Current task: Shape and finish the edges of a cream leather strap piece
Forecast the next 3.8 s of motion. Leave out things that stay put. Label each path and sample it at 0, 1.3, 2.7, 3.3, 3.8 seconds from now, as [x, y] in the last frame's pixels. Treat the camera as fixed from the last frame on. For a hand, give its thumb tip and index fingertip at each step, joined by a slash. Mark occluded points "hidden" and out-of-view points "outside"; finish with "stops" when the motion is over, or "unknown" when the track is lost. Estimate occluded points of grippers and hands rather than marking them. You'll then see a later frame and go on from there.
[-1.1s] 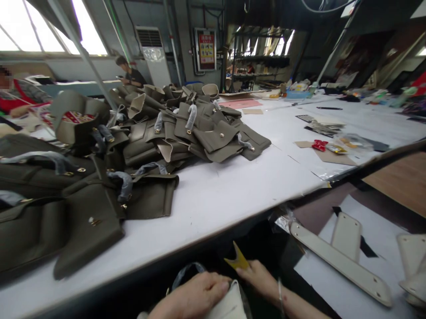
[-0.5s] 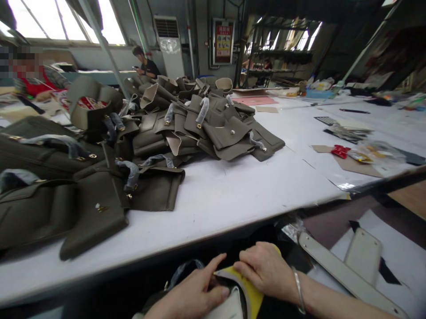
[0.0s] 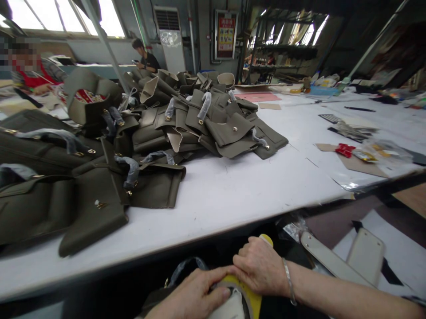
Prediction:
yellow forked scraper tool: [250, 282] [273, 302] [123, 318] outside [118, 317]
olive leather bag with cream panel: [228, 307] outside outside outside outside
left hand: [227, 293]/[241, 272] [229, 302]/[234, 304] outside/[128, 302] outside outside
right hand: [229, 268]/[243, 272] [264, 272]/[259, 302] outside/[117, 313] outside outside

